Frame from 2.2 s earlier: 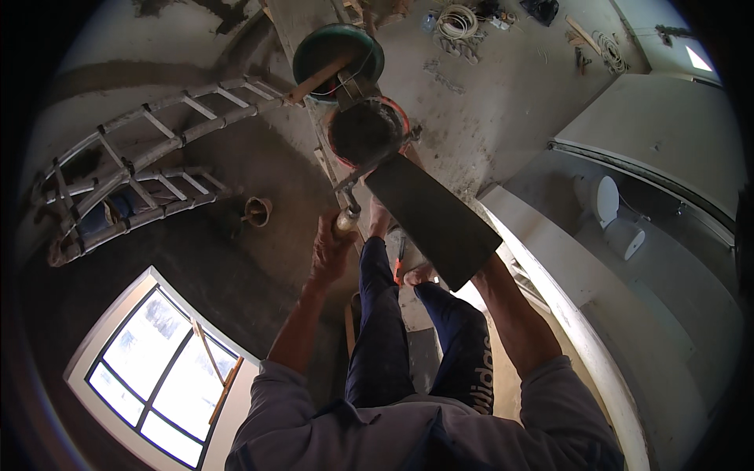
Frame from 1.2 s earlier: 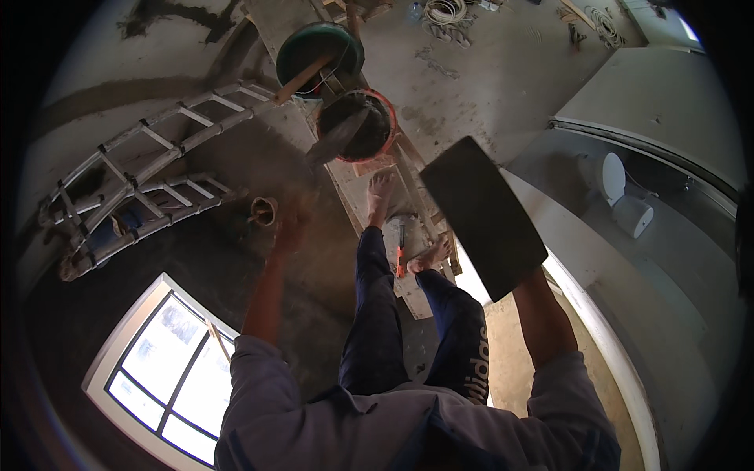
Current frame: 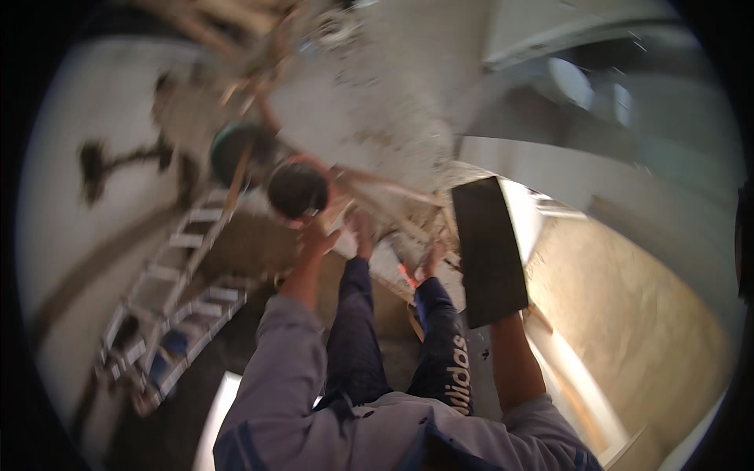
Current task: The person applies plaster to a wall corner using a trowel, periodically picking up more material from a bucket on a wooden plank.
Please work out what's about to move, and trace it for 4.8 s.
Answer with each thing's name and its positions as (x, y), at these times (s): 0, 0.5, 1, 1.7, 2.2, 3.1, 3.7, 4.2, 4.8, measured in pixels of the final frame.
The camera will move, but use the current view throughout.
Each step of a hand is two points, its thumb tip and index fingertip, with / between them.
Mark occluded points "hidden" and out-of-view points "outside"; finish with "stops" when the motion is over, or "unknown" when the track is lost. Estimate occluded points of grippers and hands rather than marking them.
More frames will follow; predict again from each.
black rectangular plastering float: (489, 251) (661, 370) hidden hidden hidden hidden hidden hidden hidden
pointed metal trowel: (311, 206) (474, 435) hidden hidden hidden hidden hidden hidden hidden
left hand: (338, 235)/(315, 209) (698, 224)/(717, 175) unknown
right hand: (496, 246)/(481, 231) (660, 384)/(673, 355) unknown

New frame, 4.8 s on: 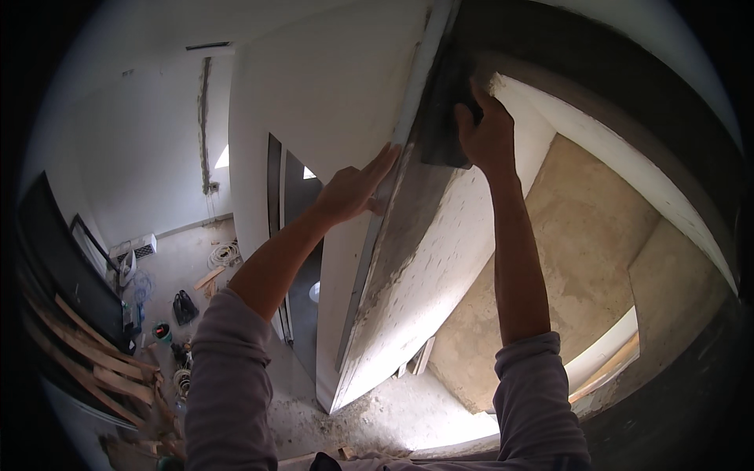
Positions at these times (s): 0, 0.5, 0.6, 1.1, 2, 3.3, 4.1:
black rectangular plastering float: (450, 115) (470, 151) (460, 129) (450, 109) (479, 129) (431, 232) (452, 159)
left hand: (376, 201)/(393, 149) (378, 204)/(392, 145) (377, 202)/(390, 143) (371, 201)/(390, 147) (374, 207)/(387, 145) (363, 205)/(374, 140) (366, 204)/(378, 134)
right hand: (461, 106)/(472, 80) (478, 142)/(483, 108) (470, 121)/(480, 91) (462, 102)/(473, 76) (485, 120)/(492, 92) (439, 225)/(441, 191) (458, 163)/(469, 128)

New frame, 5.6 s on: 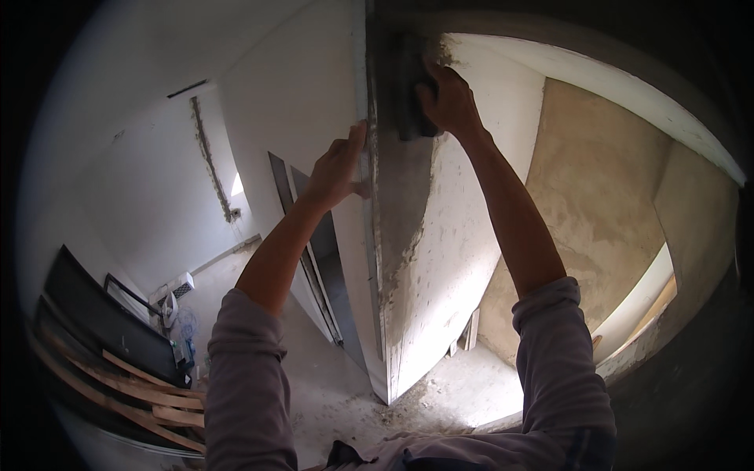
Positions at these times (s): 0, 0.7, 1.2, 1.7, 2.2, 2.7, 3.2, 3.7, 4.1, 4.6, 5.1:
black rectangular plastering float: (416, 88) (419, 162) (385, 288) (378, 225) (406, 127) (396, 299) (395, 141) (408, 197) (382, 163) (422, 186) (388, 160)
left hand: (364, 193)/(360, 121) (363, 189)/(354, 117) (361, 186)/(353, 115) (360, 187)/(347, 113) (361, 188)/(351, 115) (359, 188)/(347, 116) (359, 190)/(348, 117) (356, 190)/(343, 116) stops
right hand: (422, 87)/(425, 55) (421, 163)/(434, 130) (391, 294)/(396, 264) (387, 237)/(399, 206) (414, 126)/(430, 97) (397, 293)/(410, 269) (408, 137)/(421, 113) (414, 210)/(430, 186) (397, 161)/(407, 137) (419, 181)/(430, 160) (397, 164)/(407, 140)

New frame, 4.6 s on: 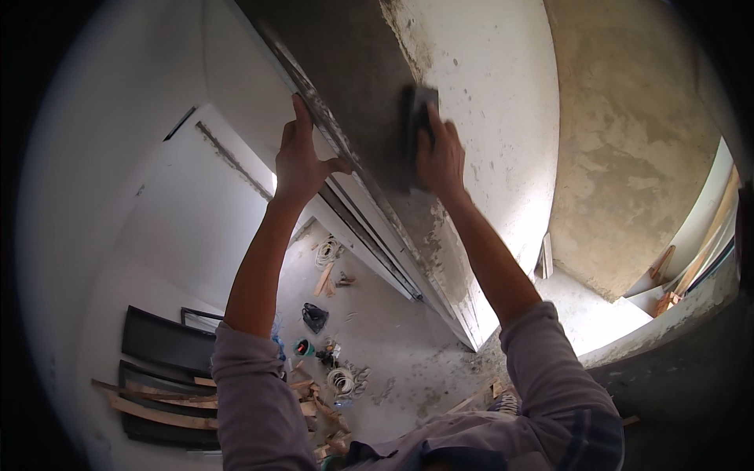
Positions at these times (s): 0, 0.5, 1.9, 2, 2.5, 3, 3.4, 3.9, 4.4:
black rectangular plastering float: (421, 134) (363, 121) (362, 40) (322, 87) (365, 41) (318, 77) (320, 84) (379, 16) (337, 68)
right hand: (415, 130)/(419, 100) (377, 121)/(376, 88) (358, 45)/(360, 13) (345, 72)/(343, 38) (367, 35)/(368, 7) (339, 73)/(333, 40) (339, 69)/(335, 36) (379, 13)/outside (334, 51)/(336, 21)

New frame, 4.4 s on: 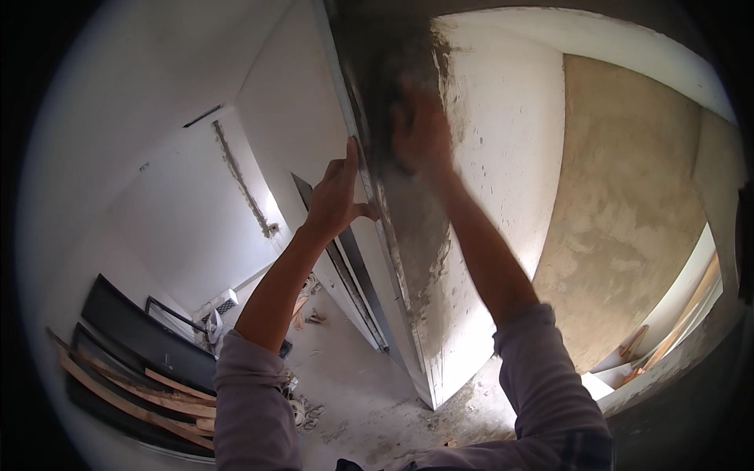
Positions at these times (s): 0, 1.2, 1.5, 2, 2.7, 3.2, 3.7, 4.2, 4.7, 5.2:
black rectangular plastering float: (395, 120) (423, 95) (430, 88) (385, 130) (386, 124) (412, 97) (428, 70) (402, 114) (419, 74) (440, 202)
right hand: (397, 104)/(406, 77) (419, 97)/(424, 68) (430, 78)/(437, 54) (404, 104)/(408, 78) (395, 95)/(401, 73) (423, 78)/(429, 63) (428, 63)/(438, 51) (408, 87)/(415, 65) (424, 59)/(430, 40) (441, 199)/(449, 175)

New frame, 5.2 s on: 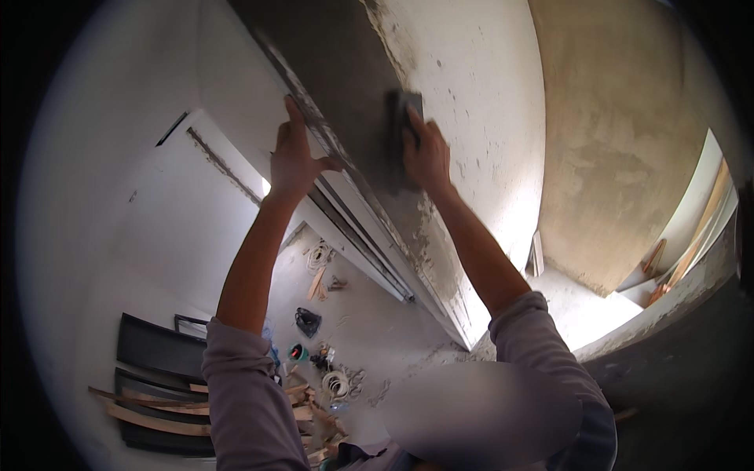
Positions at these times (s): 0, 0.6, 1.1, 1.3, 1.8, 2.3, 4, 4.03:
black rectangular plastering float: (404, 139) (379, 174) (373, 119) (378, 120) (369, 153) (352, 158) (380, 204) (379, 213)
right hand: (404, 136)/(405, 110) (384, 153)/(380, 131) (386, 108)/(386, 97) (376, 115)/(372, 95) (370, 133)/(363, 110) (356, 148)/(346, 122) (395, 190)/(396, 169) (388, 198)/(386, 177)

